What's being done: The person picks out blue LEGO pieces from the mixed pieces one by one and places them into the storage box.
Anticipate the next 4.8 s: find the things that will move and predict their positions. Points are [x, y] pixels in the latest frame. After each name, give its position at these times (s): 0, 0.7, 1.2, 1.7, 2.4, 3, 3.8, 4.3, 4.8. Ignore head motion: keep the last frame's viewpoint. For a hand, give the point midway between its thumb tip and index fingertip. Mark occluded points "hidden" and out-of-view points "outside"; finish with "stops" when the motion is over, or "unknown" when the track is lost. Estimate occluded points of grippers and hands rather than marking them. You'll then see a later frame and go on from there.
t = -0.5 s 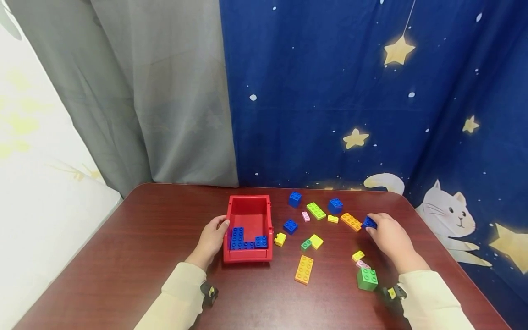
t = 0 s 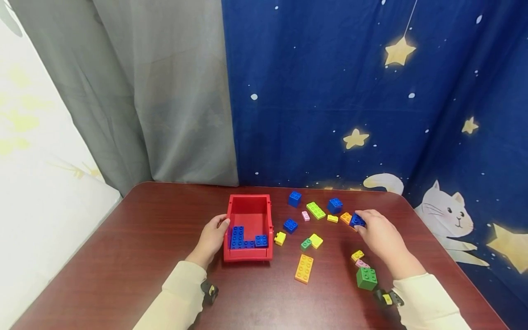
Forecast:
blue square LEGO brick: [357, 221] [326, 221] [306, 221] [288, 222] [262, 226] [251, 225] [247, 228] stops
right hand: [352, 222] [320, 221] [299, 223] [283, 225] [255, 228] [243, 227] [240, 229] [240, 231] [241, 234]

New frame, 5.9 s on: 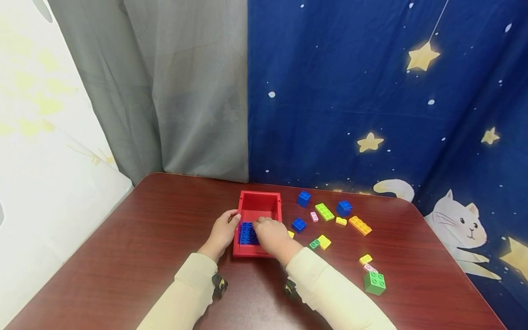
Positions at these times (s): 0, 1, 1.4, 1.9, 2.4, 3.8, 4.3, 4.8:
right hand: [250, 233] [250, 238] [249, 237] [250, 239] [249, 236] [253, 218] [276, 207] [288, 210]

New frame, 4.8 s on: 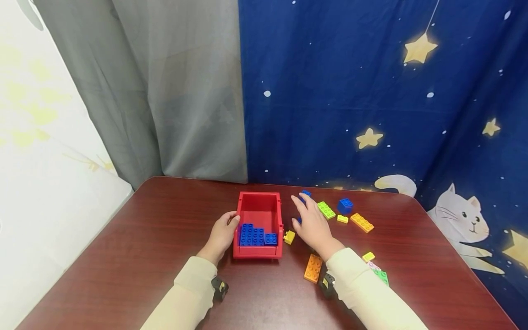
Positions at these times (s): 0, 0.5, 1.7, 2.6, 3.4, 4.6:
blue square LEGO brick: [299, 222] [299, 222] [297, 224] [298, 224] [298, 220] [286, 213]
right hand: [288, 209] [291, 215] [292, 225] [292, 225] [292, 220] [279, 213]

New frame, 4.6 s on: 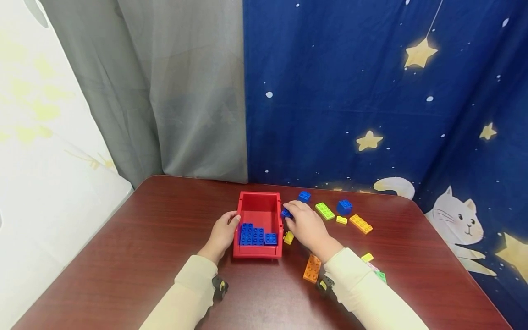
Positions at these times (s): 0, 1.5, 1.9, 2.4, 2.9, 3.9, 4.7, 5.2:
blue square LEGO brick: [287, 214] [269, 219] [268, 224] [267, 227] [267, 229] [266, 232] stops
right hand: [280, 214] [262, 221] [262, 222] [260, 226] [259, 228] stops

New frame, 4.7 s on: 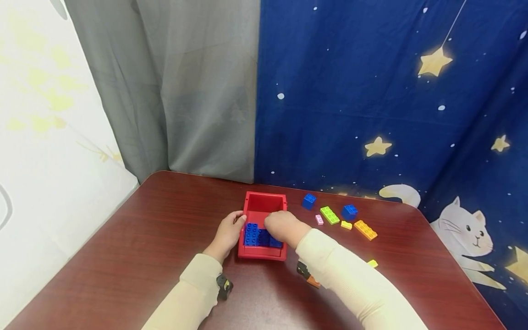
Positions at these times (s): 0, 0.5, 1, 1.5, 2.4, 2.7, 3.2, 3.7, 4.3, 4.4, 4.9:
right hand: [263, 231] [262, 232] [261, 234] [261, 237] [259, 236] [257, 233] [260, 231] [267, 227] [286, 214] [291, 210] [312, 204]

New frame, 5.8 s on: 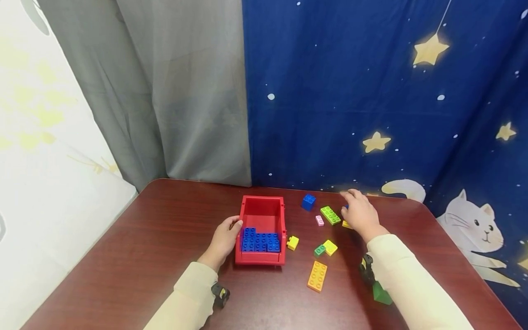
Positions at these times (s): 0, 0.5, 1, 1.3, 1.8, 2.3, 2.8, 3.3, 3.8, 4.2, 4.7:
tall blue square LEGO brick: [350, 212] [350, 212] [346, 209] [346, 210] [346, 211] [347, 211] [346, 212] [346, 212] [336, 206] [325, 203] [310, 204]
right hand: [339, 201] [346, 203] [344, 206] [345, 207] [347, 209] [347, 210] [346, 212] [344, 209] [333, 204] [322, 201] [307, 203]

